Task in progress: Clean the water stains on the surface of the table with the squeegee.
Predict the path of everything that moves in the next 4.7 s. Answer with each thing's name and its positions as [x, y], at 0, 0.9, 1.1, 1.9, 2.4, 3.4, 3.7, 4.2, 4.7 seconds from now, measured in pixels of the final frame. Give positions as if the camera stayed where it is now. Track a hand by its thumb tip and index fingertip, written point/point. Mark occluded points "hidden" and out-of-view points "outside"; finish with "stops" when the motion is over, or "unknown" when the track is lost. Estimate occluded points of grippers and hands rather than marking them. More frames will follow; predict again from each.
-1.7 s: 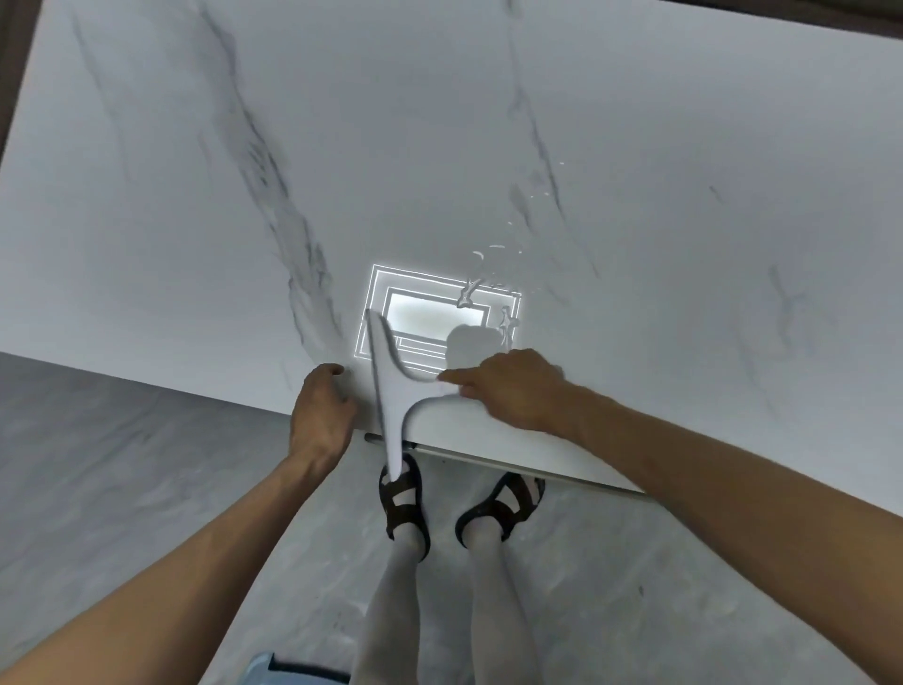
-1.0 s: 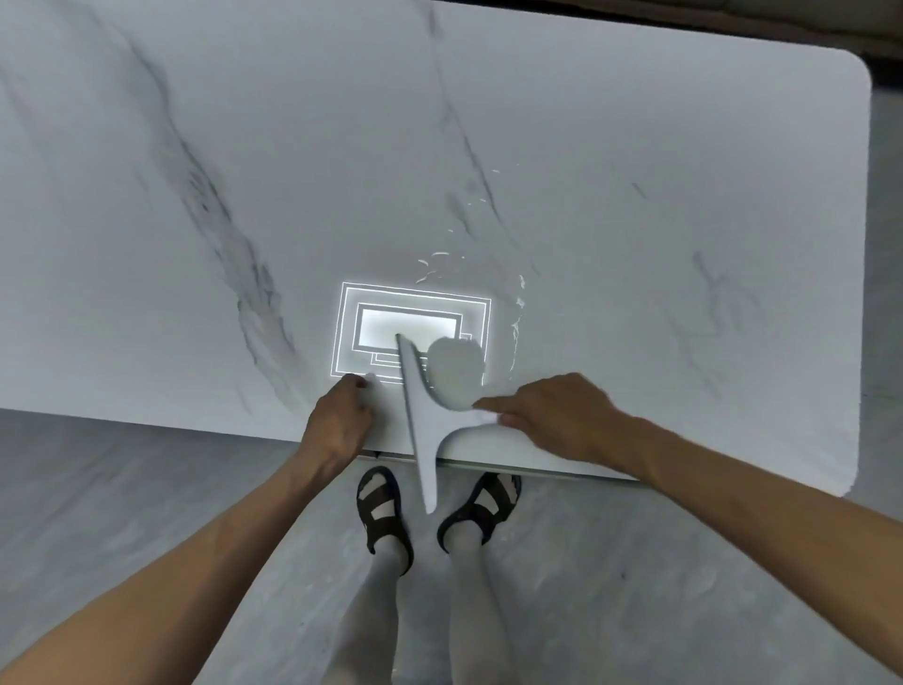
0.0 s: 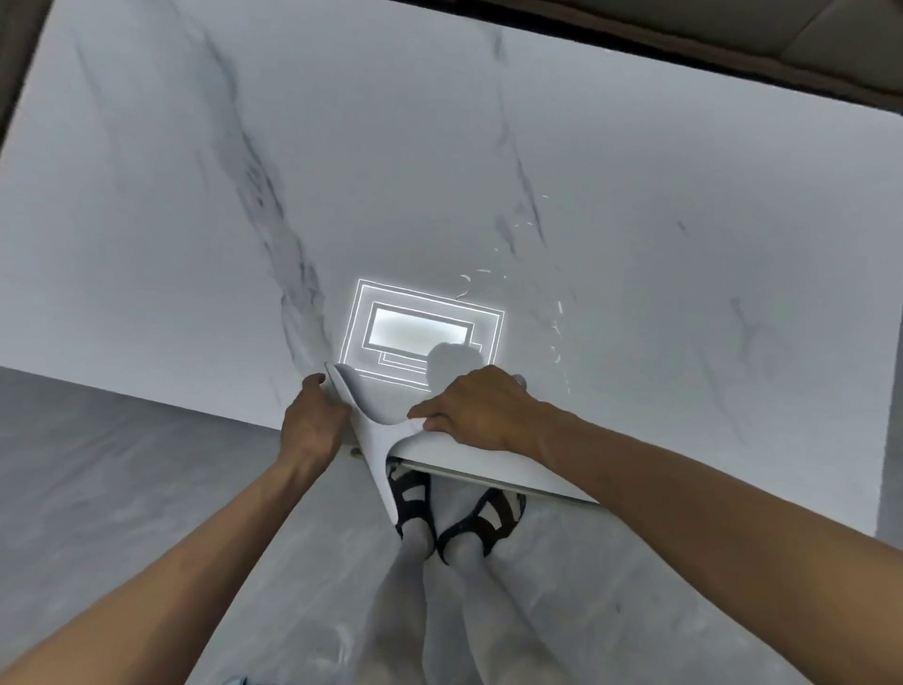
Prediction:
white squeegee: [392, 434] [635, 257] [554, 329] [605, 348] [516, 328] [673, 373] [626, 392] [432, 385] [673, 219]
left hand: [336, 400]/[322, 375] [460, 370]/[435, 335] [450, 378]/[431, 340] [449, 382]/[436, 366] [430, 402]/[412, 381] [468, 415]/[449, 392] [418, 393]/[416, 391] [353, 373]/[358, 382] [531, 269]/[488, 223]
right hand: [426, 420]/[409, 409] [676, 250]/[650, 249] [596, 316]/[572, 311] [640, 343]/[612, 335] [560, 321]/[540, 319] [725, 360]/[695, 355] [659, 380]/[629, 371] [463, 364]/[445, 365] [731, 202]/[703, 204]

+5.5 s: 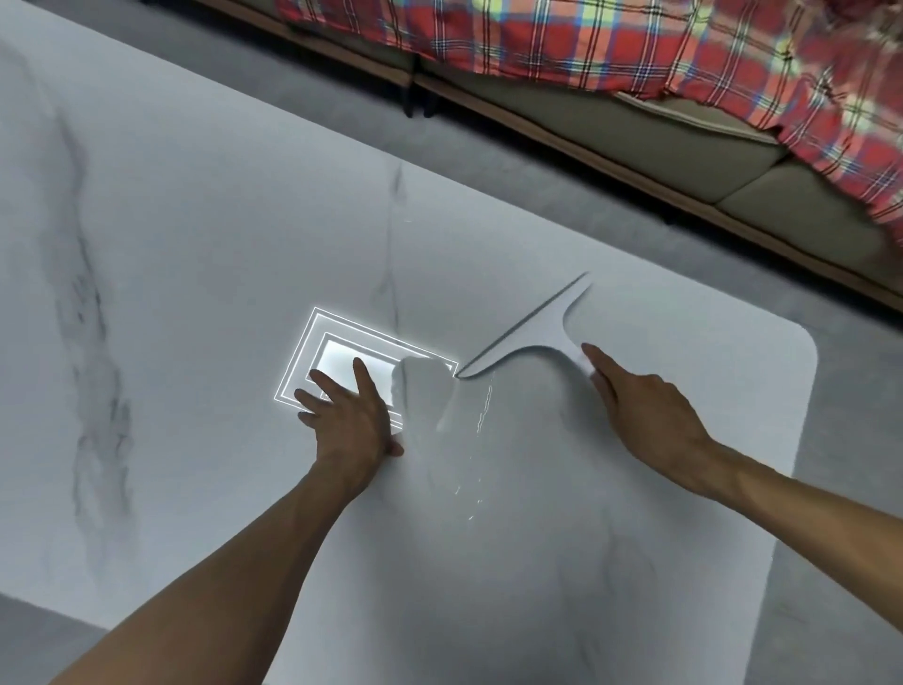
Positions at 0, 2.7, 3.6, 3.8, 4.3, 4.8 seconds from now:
white squeegee: [553, 338] [661, 372] [588, 417] [563, 287] [501, 436] [656, 394]
left hand: [403, 447]/[349, 363] [441, 444]/[418, 395] [364, 520]/[356, 481] [346, 522]/[331, 470] [328, 517]/[328, 481] [446, 552]/[426, 486]
right hand: [599, 370]/[588, 340] [667, 426]/[666, 388] [614, 447]/[609, 407] [567, 316]/[559, 295] [547, 484]/[533, 442] [679, 429]/[661, 407]

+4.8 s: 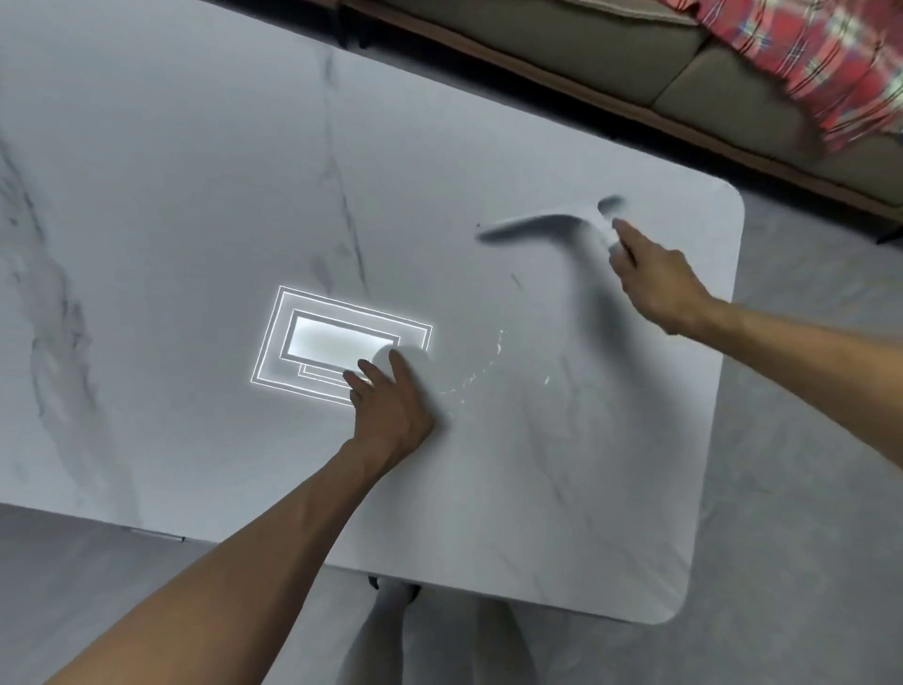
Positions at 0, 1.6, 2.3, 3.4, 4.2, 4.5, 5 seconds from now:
white squeegee: [588, 215] [584, 364] [324, 545] [597, 448] [333, 530] [536, 535] [540, 588]
left hand: [417, 406]/[392, 353] [414, 411]/[392, 359] [257, 525]/[259, 506] [354, 491]/[350, 489] [268, 543]/[249, 510] [397, 532]/[386, 507] [411, 559]/[390, 515]
right hand: [611, 240]/[596, 229] [621, 416]/[609, 371] [379, 527]/[372, 514] [646, 464]/[625, 450] [397, 529]/[391, 519] [595, 542]/[573, 526] [586, 585]/[566, 566]

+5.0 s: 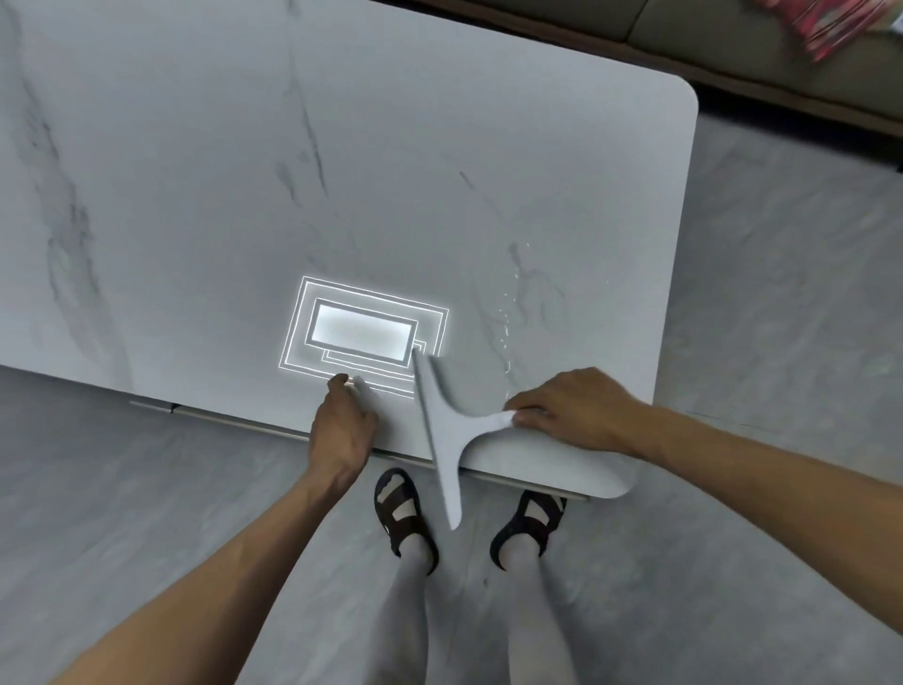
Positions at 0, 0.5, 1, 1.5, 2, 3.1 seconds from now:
white squeegee: [470, 427] [574, 399] [607, 456] [659, 375] [543, 438] [494, 425]
left hand: [359, 413]/[343, 379] [453, 427]/[441, 388] [495, 414]/[478, 392] [510, 413]/[484, 387] [438, 419]/[417, 390] [397, 387]/[368, 376]
right hand: [509, 417]/[499, 413] [612, 378]/[599, 373] [637, 424]/[615, 417] [686, 336]/[669, 331] [570, 402]/[554, 401] [527, 400]/[509, 398]

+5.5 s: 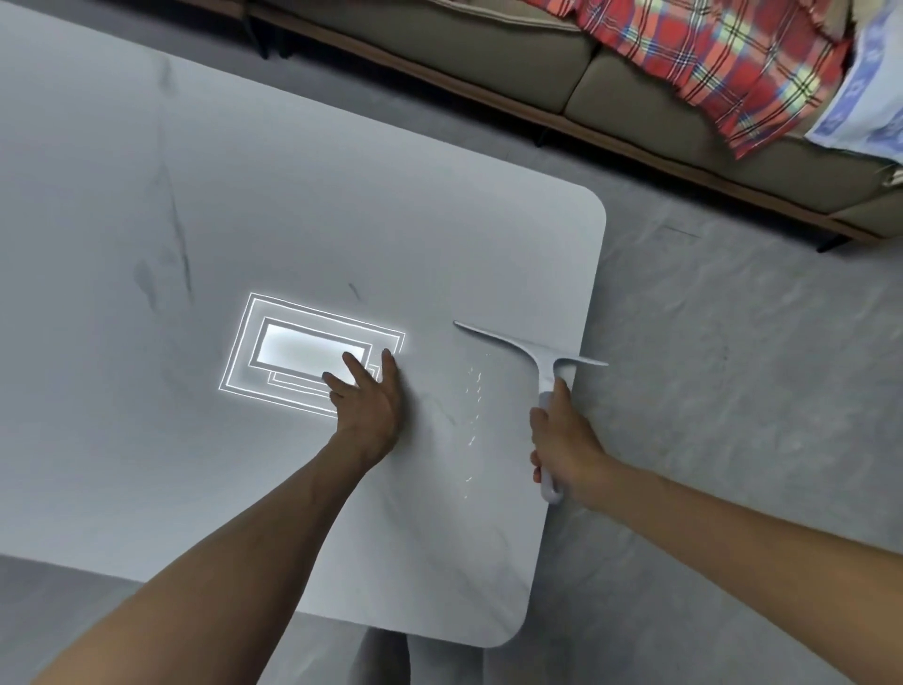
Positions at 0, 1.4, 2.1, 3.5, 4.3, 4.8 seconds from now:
white squeegee: [545, 363] [566, 384] [384, 542] [319, 546] [597, 455] [653, 447]
left hand: [401, 386]/[376, 353] [388, 511]/[383, 473] [322, 546]/[312, 517] [292, 549]/[267, 512] [476, 568]/[461, 532] [468, 540]/[448, 495]
right hand: [547, 400]/[537, 386] [570, 428]/[561, 398] [438, 529]/[416, 515] [371, 521]/[351, 511] [650, 466]/[630, 455] [707, 463]/[687, 449]

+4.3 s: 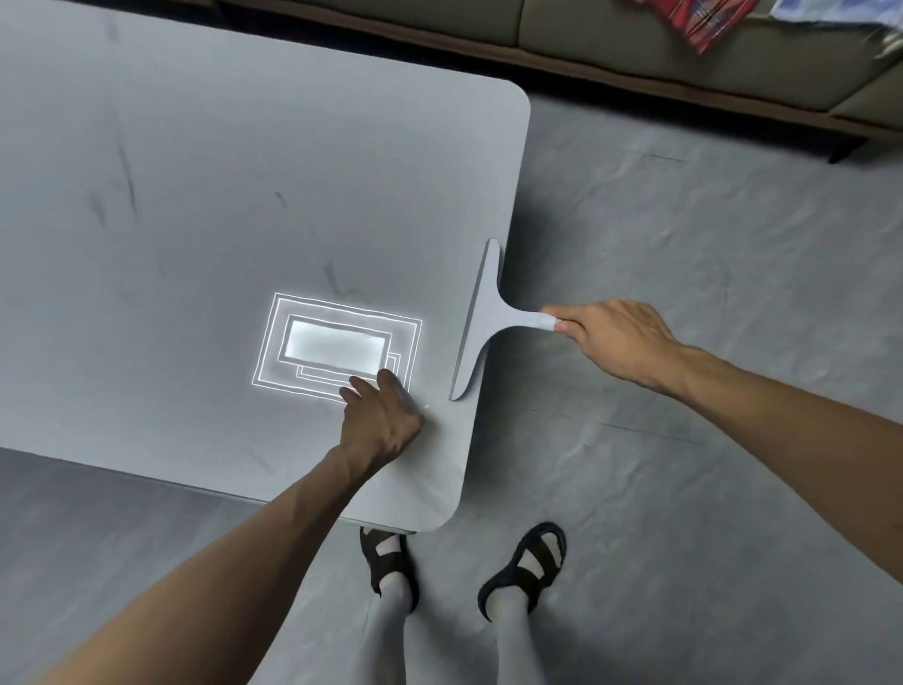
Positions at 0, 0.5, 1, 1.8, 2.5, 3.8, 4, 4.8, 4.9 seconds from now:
white squeegee: [508, 318] [558, 298] [289, 479] [501, 398] [298, 480] [368, 439] [386, 463] [237, 479] [274, 451]
left hand: [398, 442]/[387, 412] [388, 414]/[372, 377] [214, 463]/[196, 438] [373, 450]/[373, 413] [243, 446]/[225, 418] [293, 433]/[301, 416] [301, 459]/[311, 440] [213, 472]/[208, 455] [224, 472]/[219, 454]
right hand: [559, 319]/[544, 316] [610, 302]/[595, 297] [327, 447]/[321, 449] [554, 388]/[537, 383] [337, 444]/[340, 456] [414, 433]/[404, 425] [441, 442]/[432, 439] [300, 450]/[298, 459] [329, 433]/[315, 434]

